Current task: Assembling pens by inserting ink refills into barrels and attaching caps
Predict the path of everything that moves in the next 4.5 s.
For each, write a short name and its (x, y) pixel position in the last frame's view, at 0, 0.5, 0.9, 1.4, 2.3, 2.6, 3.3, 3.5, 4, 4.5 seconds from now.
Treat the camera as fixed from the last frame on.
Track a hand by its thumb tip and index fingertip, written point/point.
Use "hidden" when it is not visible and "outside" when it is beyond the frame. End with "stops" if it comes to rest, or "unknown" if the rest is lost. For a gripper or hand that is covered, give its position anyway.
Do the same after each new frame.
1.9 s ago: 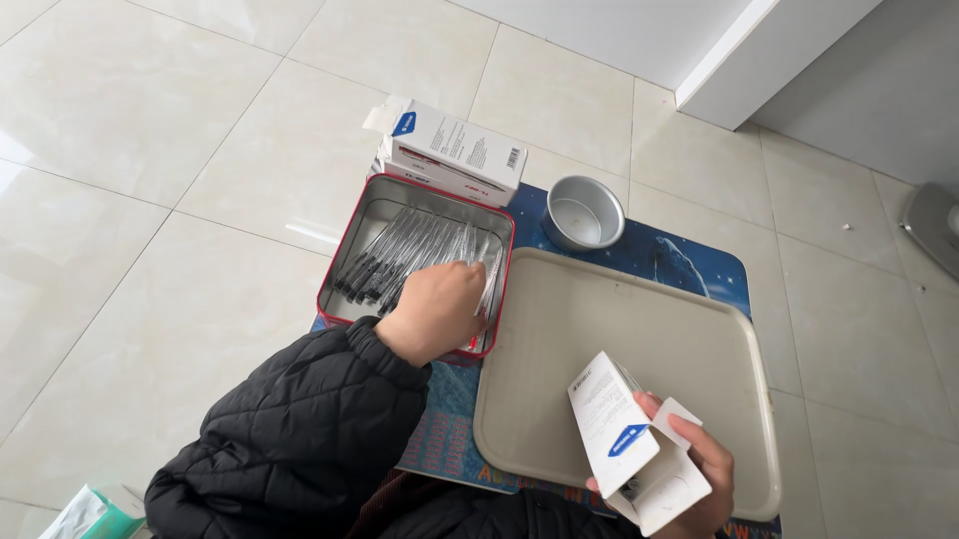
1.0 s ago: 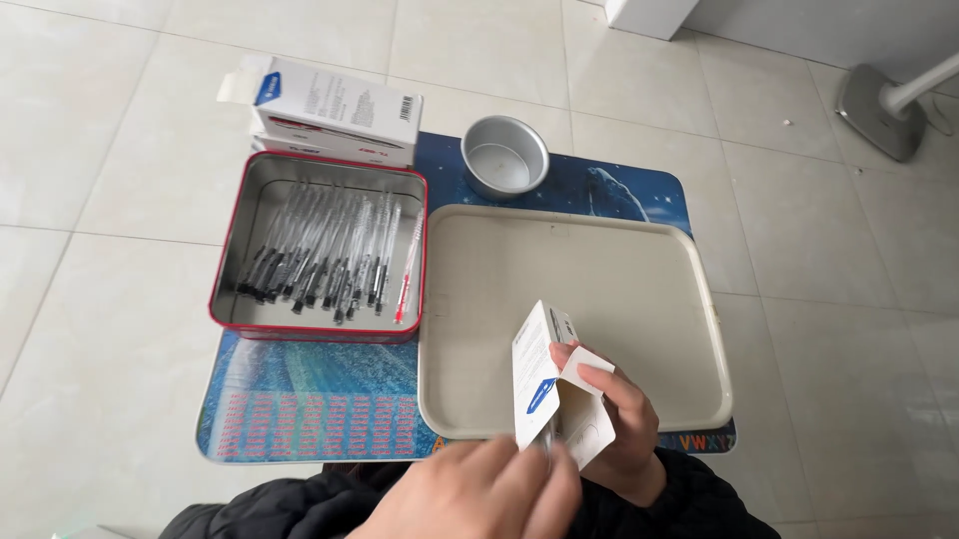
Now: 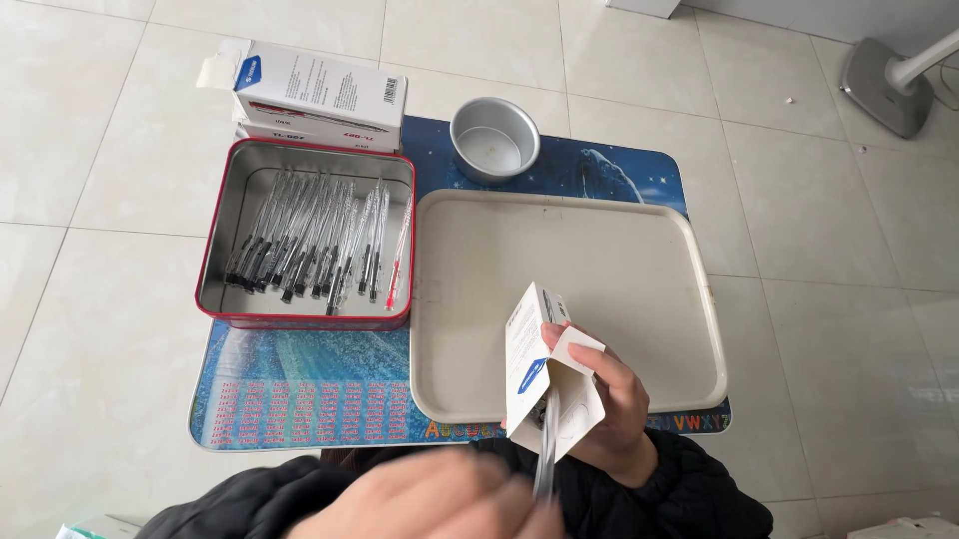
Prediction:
clear pen with black cap: (367, 243) (366, 223) (345, 221) (534, 459) hidden hidden hidden hidden hidden hidden
clear pen with black cap: hidden hidden hidden (360, 254) (360, 254) (368, 240) (506, 489) (526, 426) hidden hidden
clear pen with black cap: hidden hidden hidden hidden hidden hidden (324, 275) (324, 275) (365, 249) (434, 345)
left hand: (589, 515)/(530, 506) (392, 268)/(363, 269) (363, 248)/(355, 258) (555, 462)/(537, 424) (553, 450)/(545, 399) (364, 274)/(342, 278) (513, 516)/(499, 535) (536, 451)/(527, 450) (337, 281)/(351, 281) (414, 365)/(423, 324)
right hand: (533, 400)/(574, 353) (509, 430)/(578, 355) (526, 436)/(580, 353) (558, 389)/(572, 355) (541, 407)/(577, 354) (507, 428)/(573, 354) (513, 436)/(578, 355) (559, 386)/(576, 360) (508, 433)/(576, 358) (548, 399)/(580, 356)

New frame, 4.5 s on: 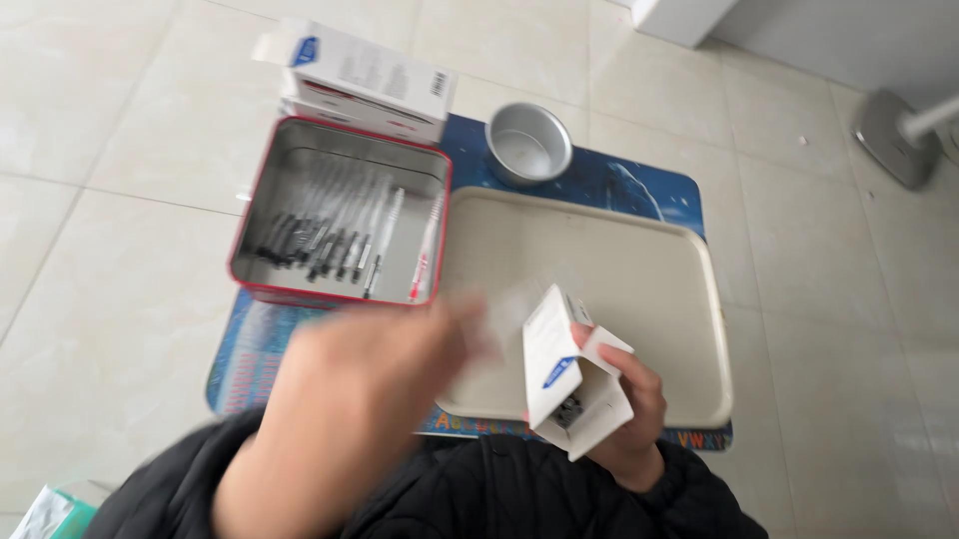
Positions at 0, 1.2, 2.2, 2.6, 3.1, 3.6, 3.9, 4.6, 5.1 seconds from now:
white cardboard pen box with blue logo: (569, 370) (572, 372) (574, 373) (577, 365) (571, 350) (572, 371) (574, 369) (594, 346) (580, 366)
clear pen with black cap: (384, 244) (406, 239) (407, 209) (589, 413) (605, 399) hidden hidden hidden hidden
clear pen with black cap: hidden hidden hidden hidden hidden hidden (363, 208) (617, 437) hidden
clear pen with black cap: hidden hidden hidden hidden (422, 227) (422, 227) (422, 227) (422, 227) (452, 229)
left hand: (455, 346)/(468, 306) (366, 267)/(369, 264) (444, 264)/(430, 244) (554, 456)/(558, 432) (613, 453)/(613, 421) (361, 272)/(344, 255) (356, 267)/(341, 263) (623, 401)/(605, 374) (468, 227)/(451, 230)
right hand: (566, 398)/(603, 358) (523, 423)/(605, 354) (523, 418)/(606, 352) (544, 400)/(606, 350) (586, 398)/(602, 352) (523, 420)/(602, 350) (527, 421)/(602, 349) (602, 393)/(608, 339) (542, 412)/(610, 338)

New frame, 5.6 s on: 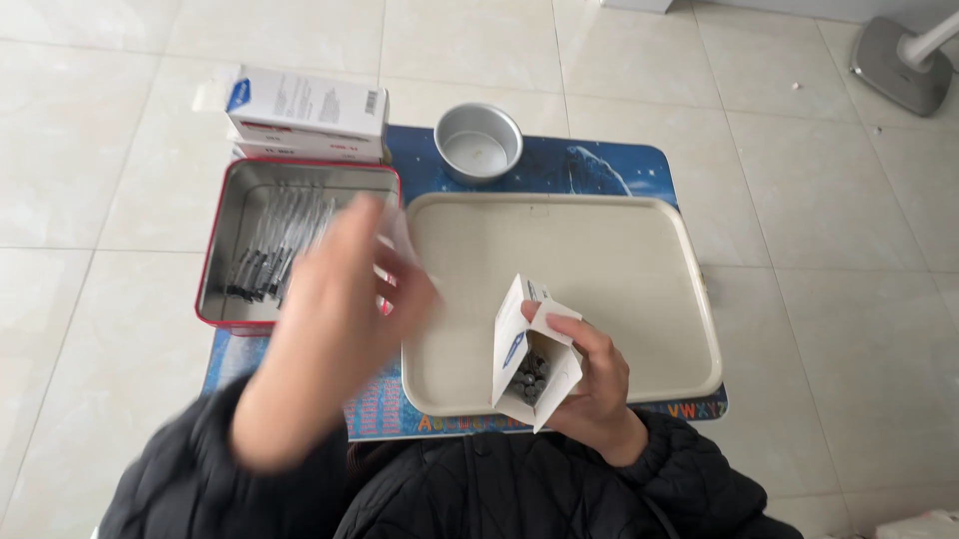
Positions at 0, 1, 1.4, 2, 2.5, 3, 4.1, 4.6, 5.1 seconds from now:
white cardboard pen box with blue logo: (530, 352) (531, 351) (533, 350) (548, 329) (552, 363) (541, 391) (518, 354) (516, 352) (520, 367)
clear pen with black cap: hidden (337, 229) (328, 217) (578, 414) (550, 299) (569, 330) hidden hidden hidden
clear pen with black cap: hidden hidden hidden hidden hidden hidden hidden (297, 216) (455, 414)
left hand: (409, 283)/(405, 277) (312, 259)/(312, 249) (309, 256)/(310, 244) (554, 403)/(577, 379) (580, 353)/(549, 346) (567, 356)/(560, 343) (339, 245)/(324, 258) (283, 262)/(276, 257) (459, 393)/(447, 395)
right hand: (496, 401)/(554, 321) (496, 405)/(555, 321) (500, 405)/(554, 322) (521, 373)/(556, 317) (510, 421)/(562, 313) (507, 430)/(518, 337) (512, 429)/(513, 312) (509, 420)/(510, 312) (519, 431)/(513, 325)

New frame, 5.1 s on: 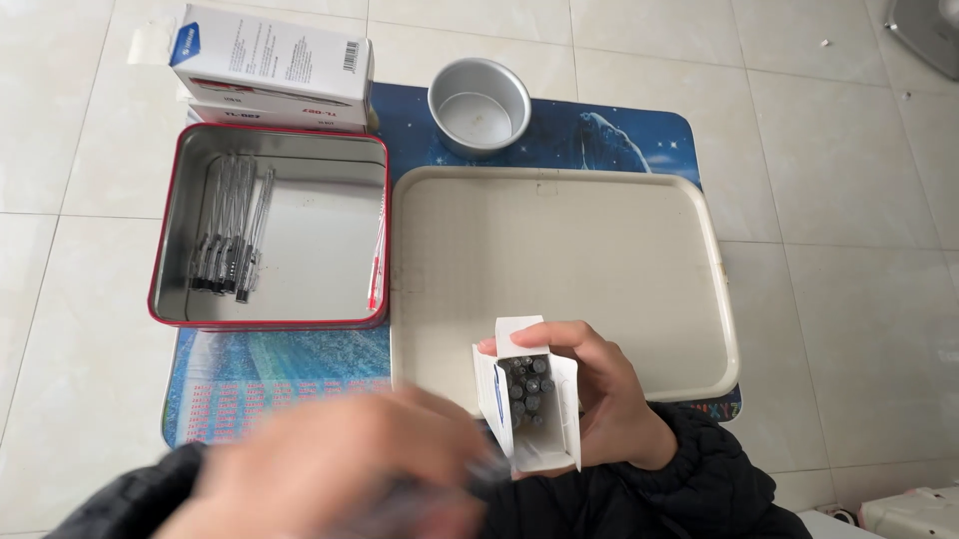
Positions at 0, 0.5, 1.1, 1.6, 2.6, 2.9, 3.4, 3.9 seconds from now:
white cardboard pen box with blue logo: (527, 398) (524, 348) (527, 381) (531, 367) (529, 388) (528, 384) (529, 379) (521, 374)
clear pen with black cap: (450, 487) (536, 339) hidden hidden hidden hidden hidden hidden
clear pen with black cap: (255, 235) (255, 235) (268, 187) (509, 479) hidden hidden hidden hidden
clear pen with black cap: hidden hidden hidden (230, 225) (267, 185) (479, 470) hidden hidden
clear pen with black cap: hidden hidden hidden hidden hidden (232, 235) (232, 235) (225, 202)
left hand: (456, 457)/(439, 461) (569, 414)/(547, 411) (245, 219)/(248, 217) (501, 425)/(515, 432) (258, 238)/(240, 244) (496, 445)/(488, 445) (528, 466)/(527, 345) (246, 234)/(219, 234)
right hand: (526, 479)/(520, 345) (549, 376)/(509, 345) (525, 466)/(527, 327) (524, 463)/(523, 338) (529, 477)/(525, 333) (529, 466)/(519, 336) (524, 463)/(533, 331) (519, 454)/(527, 319)

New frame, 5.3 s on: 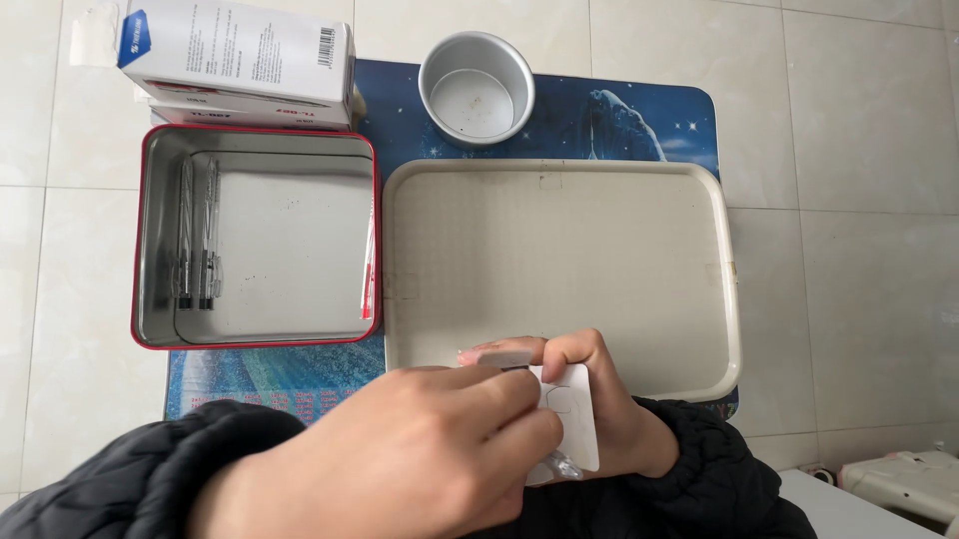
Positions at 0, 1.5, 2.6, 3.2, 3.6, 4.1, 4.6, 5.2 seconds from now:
white cardboard pen box with blue logo: (548, 397) (523, 386) (531, 381) (540, 382) (523, 400) (523, 408) (546, 386) (538, 379)
clear pen with black cap: (210, 234) (183, 177) (554, 424) hidden hidden hidden hidden hidden
clear pen with black cap: (186, 234) (186, 234) (186, 234) (186, 234) (183, 194) (428, 479) hidden hidden
left hand: (515, 453)/(501, 445) (211, 223)/(201, 229) (550, 435)/(518, 454) (520, 434)/(519, 424) (189, 247)/(193, 241) (361, 368)/(355, 379) (584, 447)/(548, 410) (520, 422)/(499, 438)
right hand: (526, 413)/(517, 380) (509, 465)/(562, 368) (544, 386)/(570, 376) (558, 369)/(515, 360) (502, 470)/(563, 376) (508, 473)/(564, 378) (544, 427)/(565, 372) (519, 454)/(542, 337)

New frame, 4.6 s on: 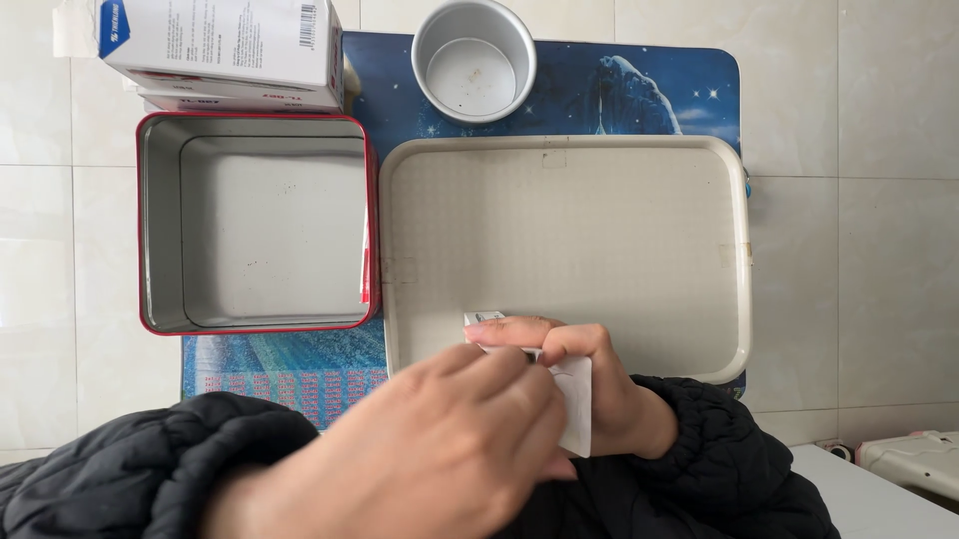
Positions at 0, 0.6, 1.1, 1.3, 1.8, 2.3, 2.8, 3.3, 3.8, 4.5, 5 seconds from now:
white cardboard pen box with blue logo: (539, 377) (532, 370) (508, 377) (524, 362) (517, 385) (506, 384) (508, 381) (593, 282) (602, 267) stops
clear pen with red cap: (366, 249) (366, 249) (366, 249) (366, 249) (366, 249) (366, 249) (366, 249) (375, 214) (381, 254) (555, 367) (557, 366)
left hand: (561, 451)/(529, 411) (502, 421)/(480, 437) (466, 469)/(480, 396) (482, 389)/(494, 374) (486, 454)/(481, 433) (486, 419)/(454, 400) (465, 463)/(483, 418) (361, 257)/(341, 255) (329, 315)/(332, 320) (453, 393)/(447, 382) (463, 387)/(457, 376)
right hand: (526, 427)/(551, 371) (504, 449)/(528, 335) (524, 456)/(523, 330) (554, 411)/(522, 316) (550, 396)/(535, 378) (557, 409)/(531, 388) (515, 435)/(522, 412) (646, 245)/(653, 237) (557, 327)/(546, 296) (539, 381)/(527, 364) (539, 376)/(530, 362)

